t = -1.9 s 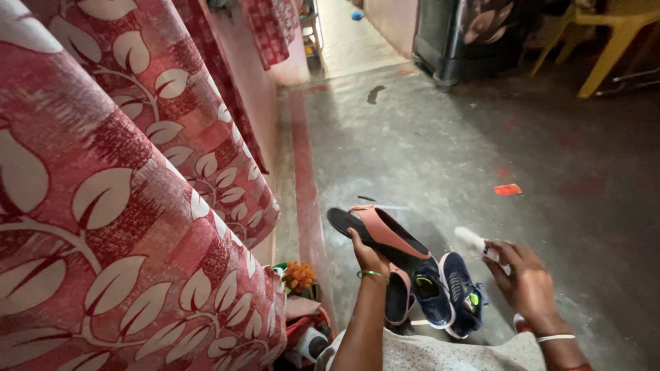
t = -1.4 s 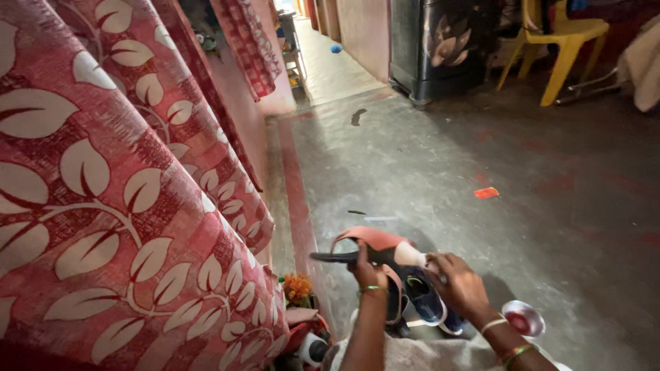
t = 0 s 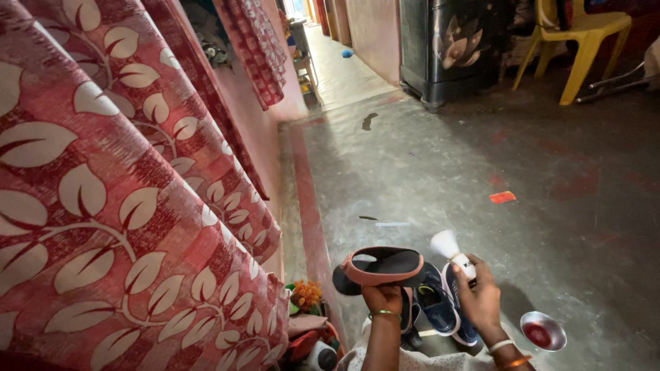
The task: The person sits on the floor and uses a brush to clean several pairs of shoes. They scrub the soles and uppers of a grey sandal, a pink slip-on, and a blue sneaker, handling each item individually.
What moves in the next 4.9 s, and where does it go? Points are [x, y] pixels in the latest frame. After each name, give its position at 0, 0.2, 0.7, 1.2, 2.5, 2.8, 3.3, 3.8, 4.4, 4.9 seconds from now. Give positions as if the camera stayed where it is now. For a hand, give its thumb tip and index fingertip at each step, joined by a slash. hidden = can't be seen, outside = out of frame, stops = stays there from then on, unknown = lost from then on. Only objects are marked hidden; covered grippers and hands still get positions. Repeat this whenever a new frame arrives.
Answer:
black sandal with pink strap: [379, 268] [381, 267] [389, 273] [397, 284] [401, 272] [383, 272] [384, 271] [405, 275] [386, 266] [409, 273]
white soft-bristled brush: [455, 255] [440, 276] [434, 288] [451, 266] [430, 293] [444, 292] [427, 291] [467, 267] [428, 292] [459, 270]
left hand: [362, 267]/[374, 256] [361, 265]/[374, 255] [374, 262]/[392, 255] [388, 272]/[411, 268] [375, 260]/[389, 249] [351, 262]/[362, 248] [356, 263]/[366, 250] [375, 259]/[380, 247] [362, 259]/[358, 251] [387, 259]/[378, 248]
right hand: [455, 268]/[464, 257] [445, 286]/[444, 273] [446, 293]/[439, 281] [457, 280]/[463, 264] [430, 303]/[432, 284] [449, 301]/[453, 282] [432, 305]/[432, 283] [471, 282]/[480, 264] [433, 307]/[434, 285] [461, 282]/[471, 264]

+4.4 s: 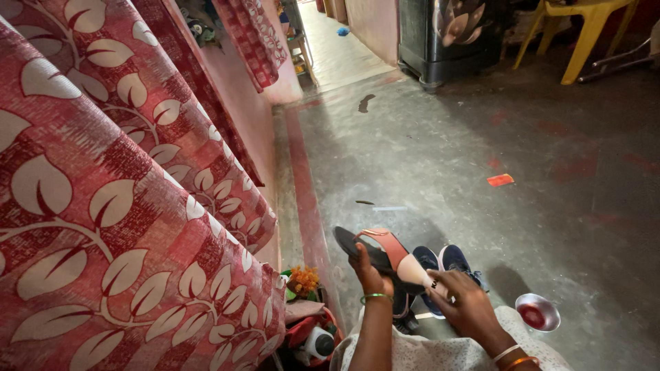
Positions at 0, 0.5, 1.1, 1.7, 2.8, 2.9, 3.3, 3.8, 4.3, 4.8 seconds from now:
black sandal with pink strap: [383, 253] [406, 260] [383, 255] [415, 272] [416, 270] [410, 268] [382, 262] [418, 273] [389, 261] [386, 263]
white soft-bristled brush: [424, 278] [455, 256] [428, 281] [445, 270] [447, 269] [442, 273] [444, 281] [454, 265] [428, 279] [456, 259]
left hand: [359, 246]/[355, 238] [384, 245]/[375, 235] [358, 246]/[360, 237] [390, 247]/[390, 238] [384, 247]/[398, 239] [375, 248]/[396, 239] [345, 258]/[364, 242] [385, 249]/[404, 241] [354, 255]/[373, 240] [343, 261]/[360, 245]
right hand: [430, 292]/[431, 271] [458, 268]/[467, 250] [432, 292]/[435, 272] [450, 281]/[455, 260] [450, 281]/[455, 262] [445, 284]/[450, 264] [448, 289]/[454, 271] [459, 276]/[467, 258] [433, 290]/[435, 270] [459, 271]/[467, 255]

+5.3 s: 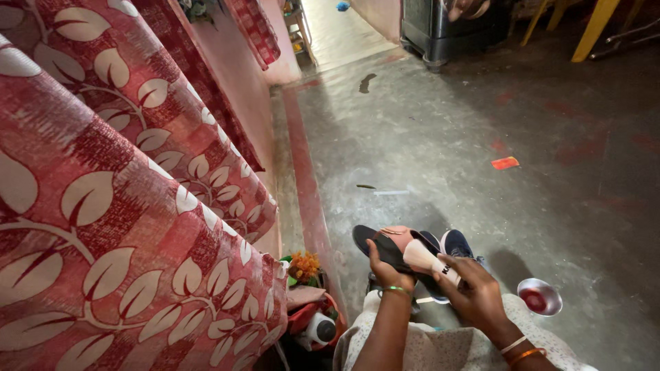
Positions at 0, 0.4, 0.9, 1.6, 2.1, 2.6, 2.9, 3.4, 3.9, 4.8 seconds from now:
black sandal with pink strap: [395, 250] [380, 244] [389, 249] [421, 256] [392, 248] [400, 247] [393, 246] [390, 248] [386, 245] [393, 245]
white soft-bristled brush: [431, 263] [432, 266] [467, 244] [456, 245] [460, 249] [441, 267] [442, 263] [462, 249] [445, 260] [439, 254]
left hand: [366, 241]/[386, 227] [344, 243]/[359, 227] [348, 240]/[366, 225] [387, 233]/[405, 224] [352, 238]/[370, 223] [366, 240]/[387, 225] [355, 238]/[374, 223] [347, 242]/[365, 226] [346, 242]/[365, 224] [369, 242]/[385, 228]
right hand: [437, 276]/[441, 255] [438, 280]/[438, 257] [470, 257]/[478, 238] [459, 254]/[466, 237] [460, 258]/[469, 242] [441, 277]/[443, 257] [445, 273]/[448, 253] [467, 262]/[473, 243] [449, 272]/[452, 253] [444, 268]/[450, 249]

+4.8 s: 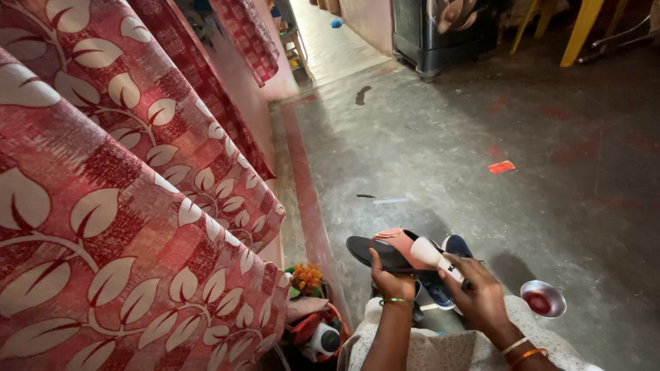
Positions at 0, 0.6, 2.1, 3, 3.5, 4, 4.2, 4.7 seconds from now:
black sandal with pink strap: [393, 253] [379, 245] [390, 253] [391, 253] [448, 273] [442, 280] [434, 276] [452, 283]
white soft-bristled brush: [437, 260] [446, 258] [467, 250] [465, 254] [475, 245] [452, 260] [450, 267] [476, 246]
left hand: [369, 251]/[385, 236] [339, 255]/[354, 238] [350, 257]/[366, 240] [355, 249]/[371, 236] [433, 252]/[435, 240] [421, 250]/[433, 246] [411, 249]/[423, 248] [434, 253]/[443, 244]
right hand: [443, 274]/[448, 254] [450, 271]/[455, 252] [471, 265]/[479, 244] [466, 266]/[474, 247] [479, 262]/[487, 246] [456, 274]/[459, 252] [452, 280]/[454, 258] [479, 261]/[485, 243]

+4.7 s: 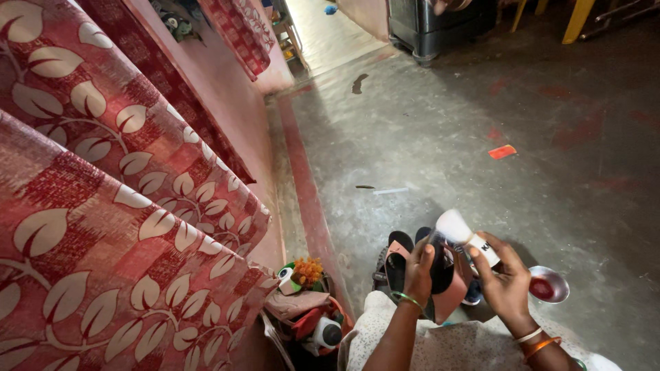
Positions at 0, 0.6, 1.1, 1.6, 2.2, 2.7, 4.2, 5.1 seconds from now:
black sandal with pink strap: [447, 274] [438, 265] [420, 258] [403, 258] [424, 258] [409, 252] [401, 249] [394, 251]
white soft-bristled brush: [468, 237] [461, 242] [452, 250] [456, 249] [451, 247] [459, 247] [440, 254] [442, 253]
left hand: [427, 245]/[437, 236] [407, 242]/[423, 236] [387, 238]/[407, 232] [359, 241]/[378, 228] [387, 236]/[404, 226] [357, 245]/[379, 227] [354, 244]/[379, 225] [348, 252]/[368, 229]
right hand: [471, 252]/[477, 234] [464, 252]/[472, 234] [457, 261]/[460, 241] [460, 262]/[464, 243] [455, 259]/[459, 239] [462, 257]/[467, 240] [442, 265]/[446, 246] [445, 265]/[449, 243]

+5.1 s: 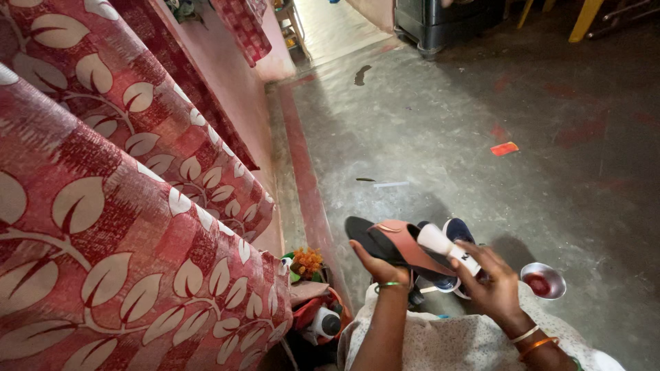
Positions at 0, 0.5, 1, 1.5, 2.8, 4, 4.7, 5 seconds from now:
black sandal with pink strap: [398, 245] [382, 239] [394, 244] [390, 241] [381, 240] [390, 241] [404, 249] [417, 250]
white soft-bristled brush: [450, 249] [437, 259] [456, 248] [439, 255] [431, 258] [430, 258] [464, 239] [450, 247]
left hand: [351, 245]/[372, 223] [337, 246]/[355, 223] [343, 247]/[362, 225] [346, 244]/[366, 221] [337, 244]/[353, 224] [350, 241]/[371, 221] [353, 239]/[375, 221] [372, 232]/[391, 217]
right hand: [452, 262]/[457, 239] [442, 272]/[443, 251] [459, 261]/[463, 240] [444, 268]/[446, 248] [435, 272]/[436, 251] [436, 271]/[436, 250] [468, 253]/[474, 236] [458, 259]/[462, 239]

